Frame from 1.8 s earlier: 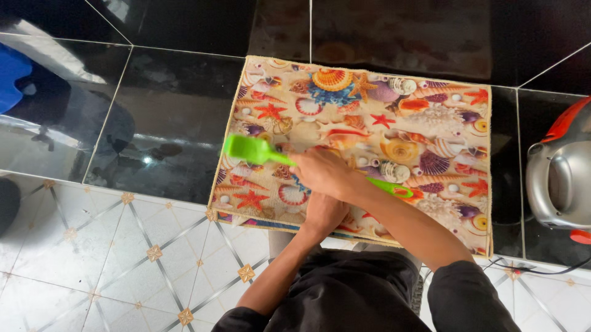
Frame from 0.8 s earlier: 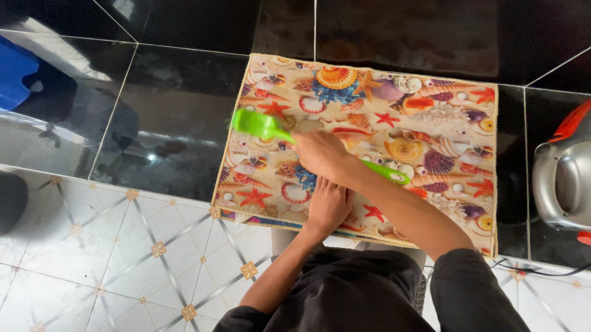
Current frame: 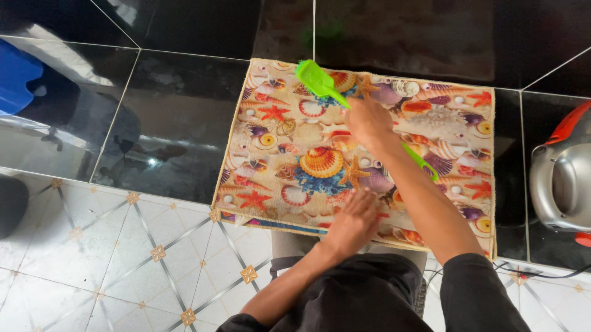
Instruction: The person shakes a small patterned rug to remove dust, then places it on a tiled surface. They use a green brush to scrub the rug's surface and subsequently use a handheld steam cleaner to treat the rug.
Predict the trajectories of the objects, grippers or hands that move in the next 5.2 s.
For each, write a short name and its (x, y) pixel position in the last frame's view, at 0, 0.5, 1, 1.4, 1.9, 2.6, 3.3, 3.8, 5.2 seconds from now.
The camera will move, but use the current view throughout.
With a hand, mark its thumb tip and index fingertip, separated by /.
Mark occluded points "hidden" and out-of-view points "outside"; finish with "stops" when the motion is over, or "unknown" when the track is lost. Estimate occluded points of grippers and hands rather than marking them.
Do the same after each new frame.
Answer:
green long-handled scrub brush: (351, 109) (320, 183) (414, 117) (393, 159) (405, 141) (399, 195) (478, 127) (406, 176) (451, 145)
left hand: (379, 222)/(381, 204) (387, 235)/(389, 216) (287, 151)/(281, 135) (262, 130)/(250, 116) (260, 132)/(255, 120) (260, 128)/(256, 117) (269, 133)/(264, 118) (296, 136)/(296, 121) (361, 169)/(357, 149)
right hand: (348, 113)/(349, 108) (318, 190)/(311, 182) (407, 121)/(409, 111) (385, 168)/(381, 156) (400, 149)/(395, 139) (390, 198)/(383, 186) (469, 129)/(472, 121) (400, 178)/(399, 163) (453, 146)/(447, 141)

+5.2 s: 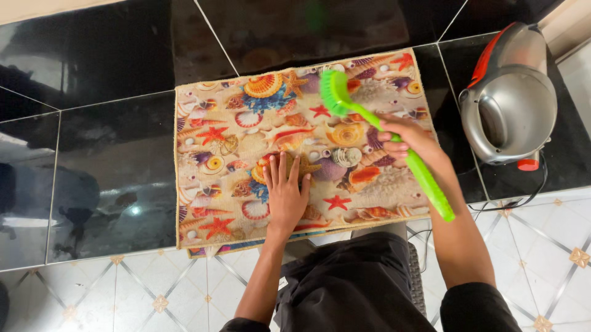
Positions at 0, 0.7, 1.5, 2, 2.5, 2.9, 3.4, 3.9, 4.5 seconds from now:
green long-handled scrub brush: (380, 125) (361, 192) (372, 165) (362, 161) (384, 168) (383, 177) (327, 117) (282, 116) (237, 145)
left hand: (307, 175)/(296, 156) (228, 172)/(226, 159) (226, 176)/(220, 164) (227, 177)/(221, 165) (230, 174)/(223, 162) (230, 175)/(222, 163) (225, 179)/(216, 167) (228, 183)/(222, 171) (228, 183)/(221, 169)
right hand: (382, 126)/(376, 122) (360, 200)/(349, 175) (369, 175)/(360, 152) (359, 174)/(346, 161) (376, 175)/(363, 152) (376, 186)/(359, 172) (328, 119)/(322, 103) (273, 123)/(270, 116) (234, 150)/(231, 143)

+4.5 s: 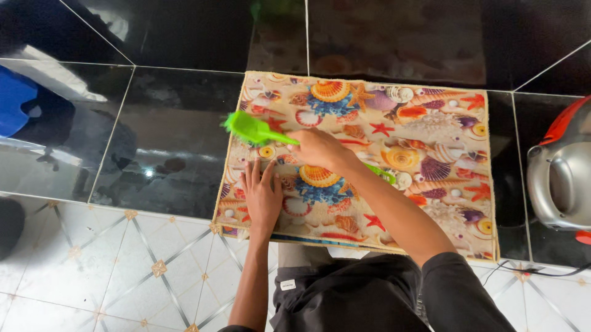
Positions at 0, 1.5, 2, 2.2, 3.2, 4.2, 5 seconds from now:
green long-handled scrub brush: (295, 142) (365, 176) (399, 179) (429, 181) (519, 182) (507, 222) (507, 222)
silver and orange handheld steam cleaner: (563, 166) (563, 166) (563, 166) (563, 166) (563, 166) outside outside
left hand: (276, 176)/(272, 161) (369, 177)/(376, 183) (401, 196)/(405, 190) (423, 201)/(422, 185) (510, 220)/(516, 199) (550, 185)/(540, 172) (536, 162)/(529, 145)
right hand: (292, 146)/(289, 139) (367, 204)/(374, 172) (402, 203)/(411, 175) (432, 201)/(444, 180) (519, 214)/(547, 192) (581, 168)/(587, 187) outside/(586, 199)

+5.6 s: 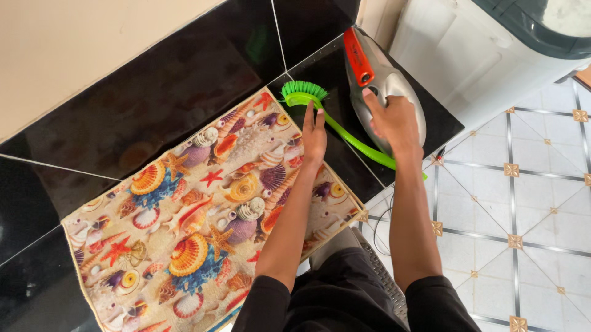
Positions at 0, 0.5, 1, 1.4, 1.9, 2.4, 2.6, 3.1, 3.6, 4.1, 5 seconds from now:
silver and orange handheld steam cleaner: (380, 90) (360, 116) (227, 186) (172, 232) (171, 234) (166, 238) (165, 243) (167, 262) (157, 236) (153, 293) (134, 270)
left hand: (319, 111)/(311, 101) (294, 152)/(296, 139) (221, 253)/(217, 240) (203, 279)/(185, 270) (219, 272)/(198, 263) (218, 271)/(200, 262) (200, 290)/(194, 279) outside outside outside outside
right hand: (364, 91)/(377, 122) (374, 106)/(394, 139) (209, 184)/(246, 188) (133, 237)/(183, 224) (127, 248)/(162, 225) (131, 250)/(175, 225) (132, 260)/(176, 235) (133, 275)/(168, 249) (120, 249)/(161, 226) (127, 325)/(160, 283) (93, 284)/(130, 256)

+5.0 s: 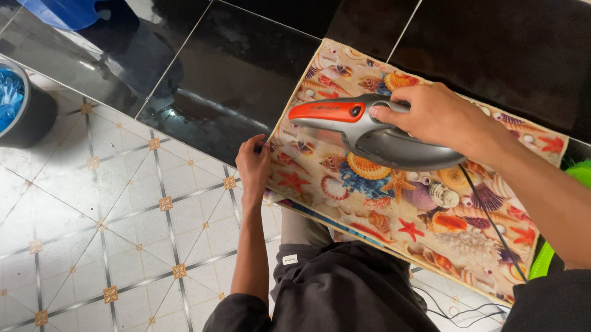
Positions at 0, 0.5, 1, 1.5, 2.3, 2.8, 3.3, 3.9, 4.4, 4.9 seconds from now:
silver and orange handheld steam cleaner: (375, 129) (380, 113) (366, 134) (372, 113) (385, 60) (385, 69) (370, 116) (382, 101) (401, 63) (400, 66)
left hand: (266, 143)/(261, 135) (267, 141)/(265, 137) (276, 138)/(264, 132) (274, 138)/(265, 129) (273, 135)/(272, 127) (270, 132)/(268, 124) stops
right hand: (372, 112)/(391, 119) (372, 97)/(393, 108) (360, 123)/(378, 127) (364, 91)/(385, 103) (379, 30)/(398, 50) (373, 52)/(393, 67) (363, 104)/(384, 112) (376, 80)/(397, 93) (394, 41)/(418, 55) (390, 54)/(412, 68)

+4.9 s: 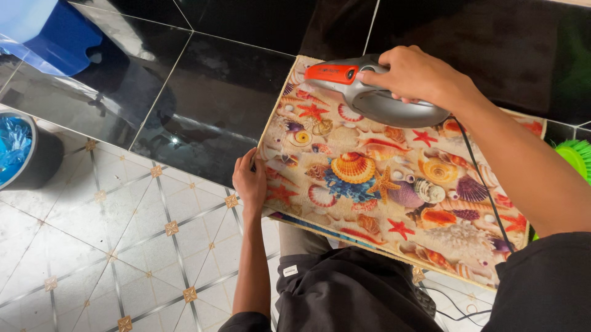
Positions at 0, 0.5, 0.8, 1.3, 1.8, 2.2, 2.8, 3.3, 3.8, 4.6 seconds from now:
silver and orange handheld steam cleaner: (373, 89) (353, 134) (350, 163) (354, 136) (354, 129) (344, 176) (343, 188) (351, 164) (369, 129) (352, 181)
right hand: (361, 79)/(385, 89) (344, 135)/(369, 135) (337, 154)/(361, 154) (346, 117)/(367, 125) (347, 128)/(370, 129) (334, 190)/(359, 183) (337, 204)/(359, 192) (347, 152)/(369, 149) (363, 115)/(374, 104) (345, 193)/(347, 166)

